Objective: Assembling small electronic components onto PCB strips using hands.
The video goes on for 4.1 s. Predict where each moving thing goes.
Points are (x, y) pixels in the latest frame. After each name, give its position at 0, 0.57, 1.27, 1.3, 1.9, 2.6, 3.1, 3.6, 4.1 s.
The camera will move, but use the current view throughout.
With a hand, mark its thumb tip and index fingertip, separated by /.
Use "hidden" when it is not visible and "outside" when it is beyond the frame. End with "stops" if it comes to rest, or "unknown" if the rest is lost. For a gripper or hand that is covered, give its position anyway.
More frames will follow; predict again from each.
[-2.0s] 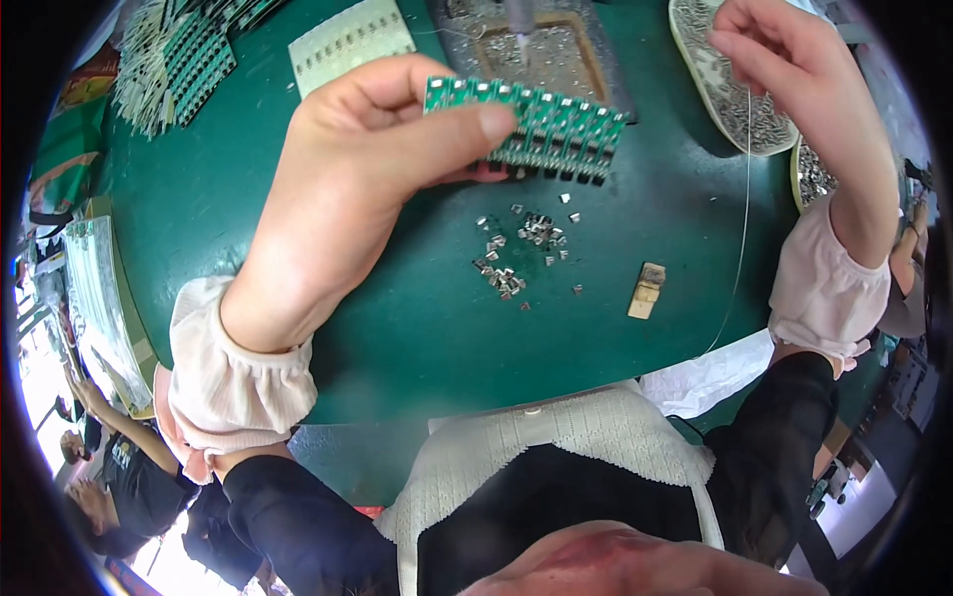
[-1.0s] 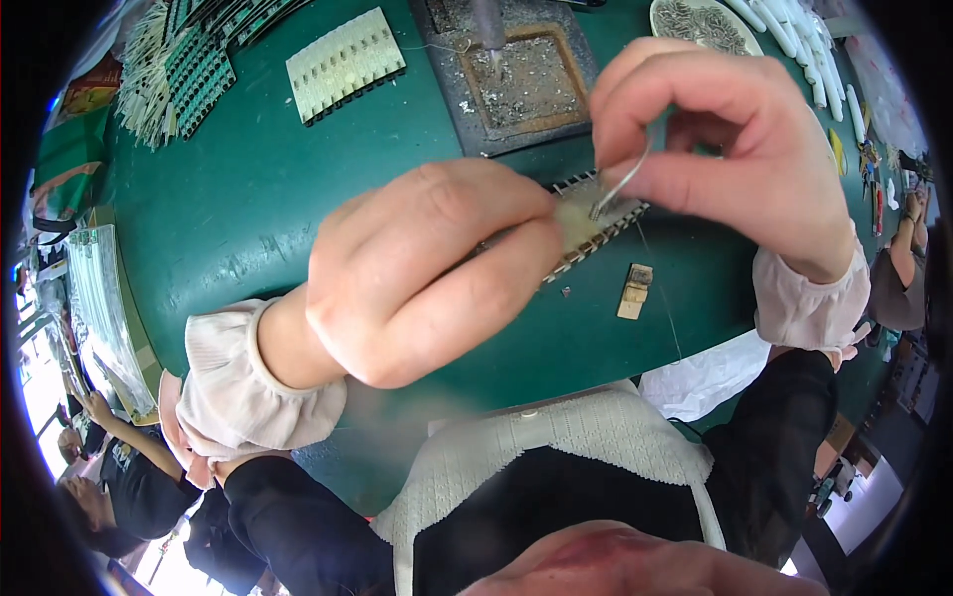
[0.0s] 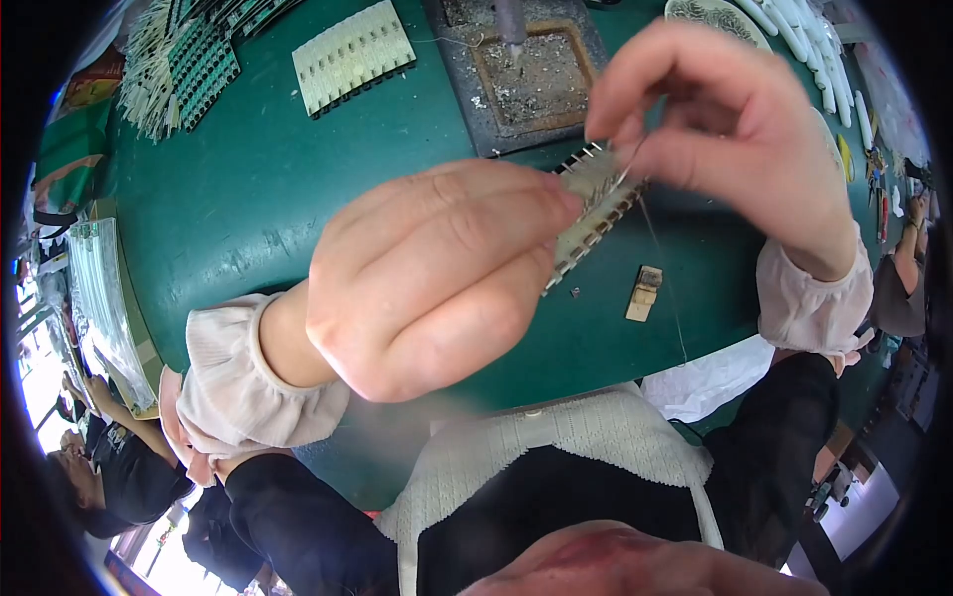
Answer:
green and cream PCB strip: (584, 212) (539, 110) (540, 96) (541, 97) (558, 209) (581, 240) (594, 246) (592, 242) (601, 220)
thin solder wire: (633, 171) (610, 78) (614, 63) (614, 63) (764, 172) (738, 203) (648, 196) (656, 203) (636, 165)
left hand: (508, 243)/(539, 234) (469, 84)/(460, 98) (460, 72)/(432, 90) (456, 67)/(430, 89) (512, 207)/(495, 196) (498, 252)/(535, 231) (510, 246)/(562, 236) (507, 237)/(563, 220) (507, 251)/(561, 231)
right hand: (626, 160)/(625, 122) (646, 107)/(670, 100) (633, 70)/(648, 68) (634, 69)/(649, 67) (756, 80)/(761, 74) (691, 63)/(694, 49) (616, 214)/(614, 191) (615, 228)/(614, 199) (642, 149)/(626, 99)

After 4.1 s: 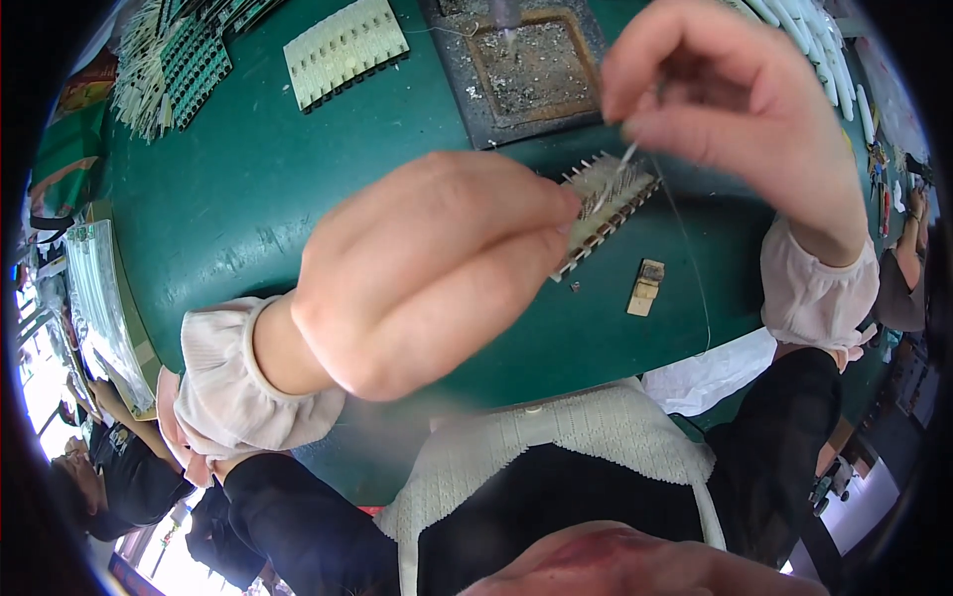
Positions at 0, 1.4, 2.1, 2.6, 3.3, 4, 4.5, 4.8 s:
green and cream PCB strip: (596, 209) (547, 78) (602, 235) (602, 292) (587, 222) (588, 255) (591, 190) (547, 100)
thin solder wire: (631, 152) (617, 46) (596, 117) (635, 227) (635, 167) (618, 199) (626, 69) (583, 69)
left hand: (499, 242)/(553, 220) (444, 45)/(483, 49) (517, 245)/(544, 222) (538, 310)/(567, 289) (507, 261)/(540, 227) (508, 277)/(556, 237) (511, 209)/(524, 189) (456, 72)/(465, 75)
right hand: (637, 135)/(620, 84) (660, 65)/(645, 37) (618, 195)/(601, 155) (643, 260)/(633, 245) (629, 194)/(616, 171) (611, 236)/(607, 213) (638, 125)/(638, 98) (628, 94)/(622, 83)

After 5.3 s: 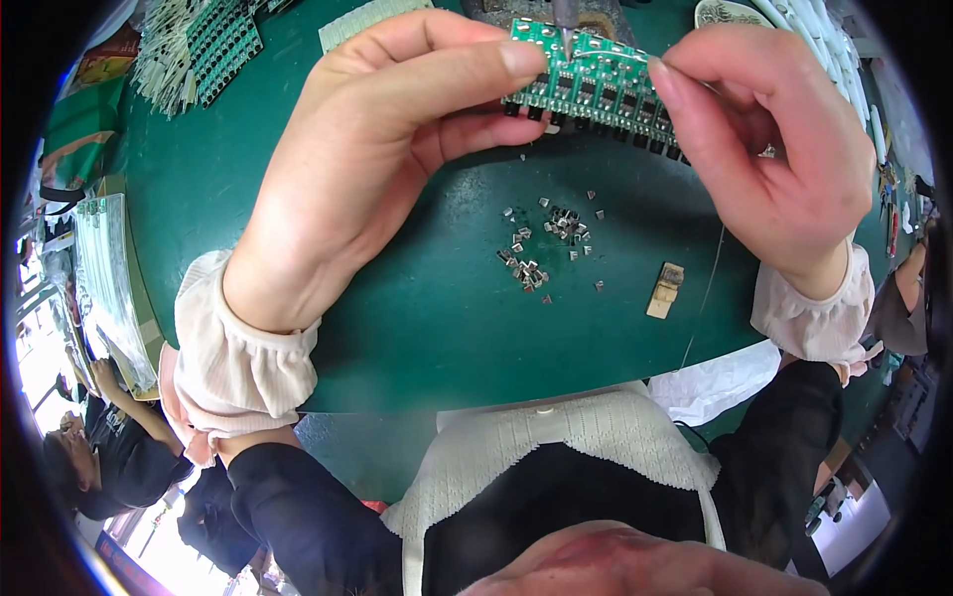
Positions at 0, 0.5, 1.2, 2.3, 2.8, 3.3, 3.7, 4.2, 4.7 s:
green and cream PCB strip: (596, 86) (604, 103) (632, 245) (631, 227) (609, 222) (608, 231) (615, 211) (602, 118) (597, 90)
thin solder wire: (633, 57) (648, 28) (774, 223) (777, 185) (635, 193) (625, 192) (640, 155) (611, 83) (621, 60)
left hand: (466, 49)/(488, 50) (480, 61)/(499, 64) (565, 247)/(573, 237) (536, 274)/(588, 233) (527, 236)/(574, 214) (524, 250)/(579, 219) (524, 274)/(573, 244) (517, 87)/(525, 85) (468, 48)/(500, 46)
right hand: (682, 75)/(687, 61) (680, 38)/(678, 24) (751, 90)/(758, 83) (762, 58)/(767, 49) (639, 215)/(629, 194) (628, 219)/(620, 195) (629, 188)/(634, 160) (640, 103)/(662, 103) (641, 84)/(670, 116)

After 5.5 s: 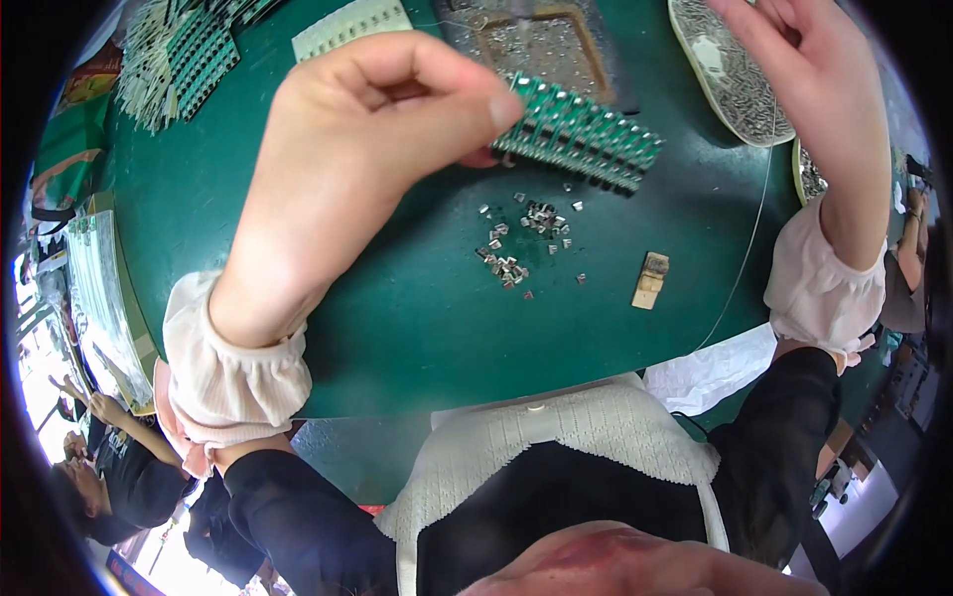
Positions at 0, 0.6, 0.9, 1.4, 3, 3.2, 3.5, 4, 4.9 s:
green and cream PCB strip: (578, 131) (592, 220) (535, 183) (579, 70) (605, 71) (614, 62) (605, 50) (605, 74) hidden
thin solder wire: (768, 164) (774, 194) (768, 163) (634, 117) outside outside outside outside (701, 255)
left hand: (494, 112)/(493, 105) (412, 187)/(460, 163) (468, 193)/(494, 157) (488, 165)/(544, 131) (491, 21)/(488, 21) (482, 4)/(480, 4) outside (498, 17)/(498, 19) (138, 182)/(121, 186)
right hand: outside/(730, 15) (734, 73)/(745, 73) (712, 34)/(723, 39) (620, 161)/(617, 140) (661, 30)/(682, 12) (666, 25)/(687, 8) (664, 18)/(685, 1) (661, 0)/outside (679, 250)/(642, 199)

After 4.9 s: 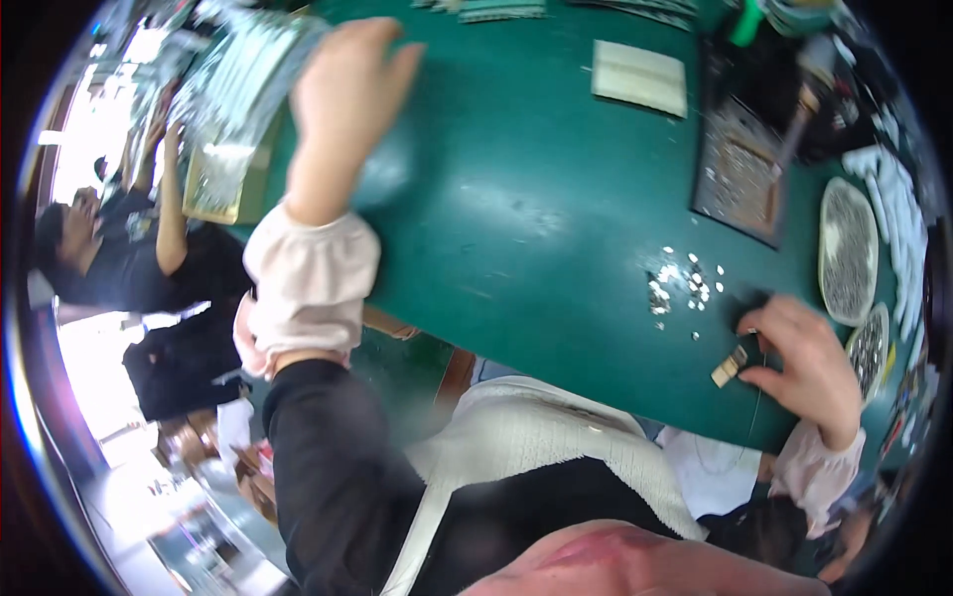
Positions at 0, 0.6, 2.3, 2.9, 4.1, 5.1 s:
thin solder wire: (759, 390) (763, 387) (763, 375) (733, 328) (748, 255) (740, 248)
small wooden jig block: (731, 365) (731, 365) (731, 365) (712, 347) (721, 249) (709, 251)
left hand: (408, 48)/(386, 37) (447, 77)/(431, 64) (246, 112)/(246, 88) (583, 246)/(603, 221) (718, 245)/(710, 246) (677, 134)/(681, 98)
right hand: (747, 380)/(750, 333) (752, 376)/(753, 333) (755, 352)/(757, 319) (729, 356)/(724, 333) (750, 262)/(757, 252) (729, 275)/(738, 243)

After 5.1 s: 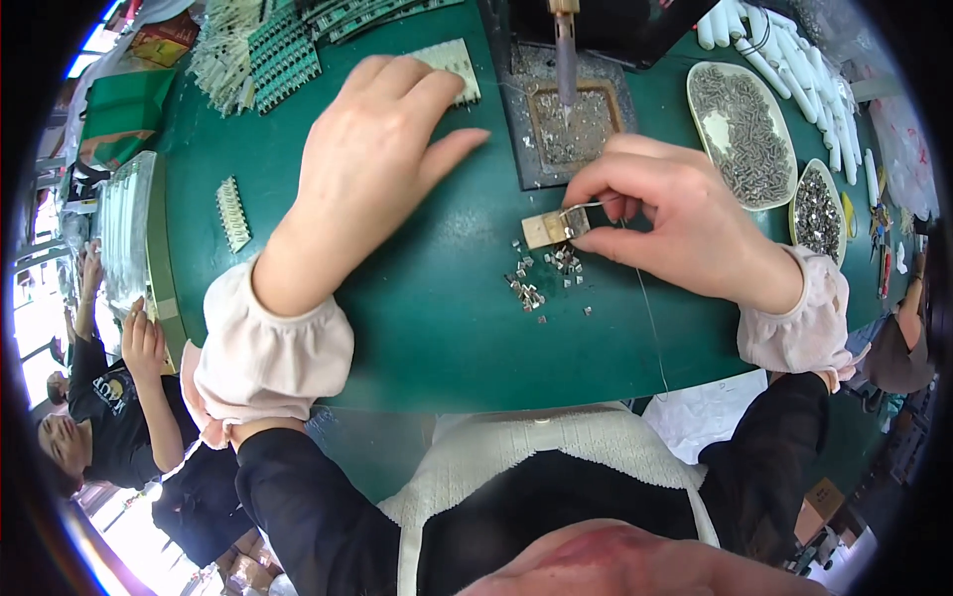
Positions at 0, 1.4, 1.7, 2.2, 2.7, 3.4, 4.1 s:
green and cream PCB strip: (447, 72) (474, 134) (508, 133) (529, 129) (535, 121) (508, 118) (478, 134)
thin solder wire: (590, 206) (627, 207) (645, 272) (648, 265) (649, 254) (669, 246) (664, 248)
small wooden jig block: (555, 226) (595, 215) (589, 214) (611, 199) (613, 186) (625, 164) (618, 169)
left hand: (475, 130)/(462, 94) (475, 105)/(483, 131) (496, 102)/(508, 128) (519, 104)/(524, 128) (521, 98)/(525, 128) (485, 141)/(472, 124) (133, 276)/(116, 273)
right hand: (592, 237)/(582, 203) (628, 234)/(626, 208) (614, 241)/(610, 213) (627, 232)/(618, 199) (629, 220)/(622, 186) (638, 194)/(633, 168) (636, 197)/(625, 170)

